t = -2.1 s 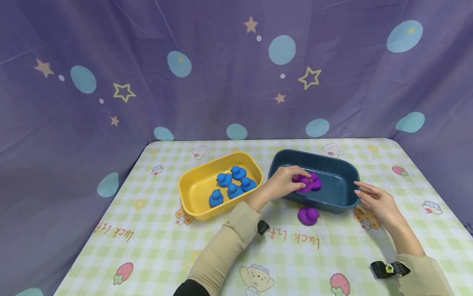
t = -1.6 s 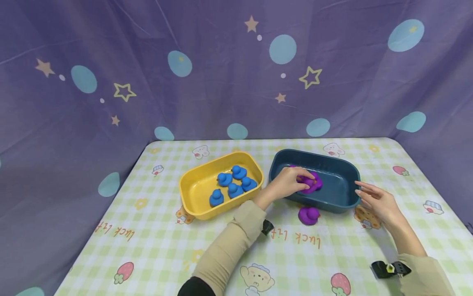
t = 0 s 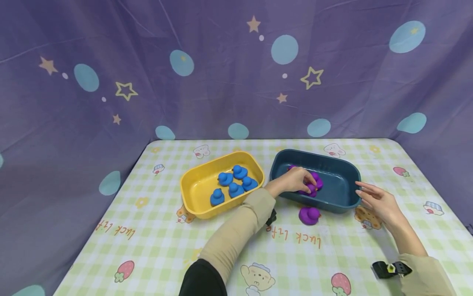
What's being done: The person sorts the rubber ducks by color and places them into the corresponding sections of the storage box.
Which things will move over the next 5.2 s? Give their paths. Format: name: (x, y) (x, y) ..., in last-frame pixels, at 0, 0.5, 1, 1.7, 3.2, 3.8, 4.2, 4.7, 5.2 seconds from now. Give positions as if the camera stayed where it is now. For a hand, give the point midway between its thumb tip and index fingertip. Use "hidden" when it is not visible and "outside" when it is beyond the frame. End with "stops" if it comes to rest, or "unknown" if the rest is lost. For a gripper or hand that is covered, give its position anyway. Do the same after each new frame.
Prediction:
left hand: (308, 190) (309, 191) (309, 191) (309, 187) (304, 201) (305, 210) stops

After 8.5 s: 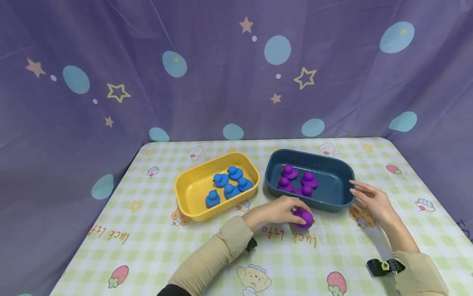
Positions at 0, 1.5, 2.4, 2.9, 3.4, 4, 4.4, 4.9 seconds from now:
purple rubber duck: (304, 219) (317, 208) (325, 196) (329, 193) (329, 191) (329, 193) stops
left hand: (303, 219) (316, 207) (324, 195) (328, 190) (328, 189) (327, 191) stops

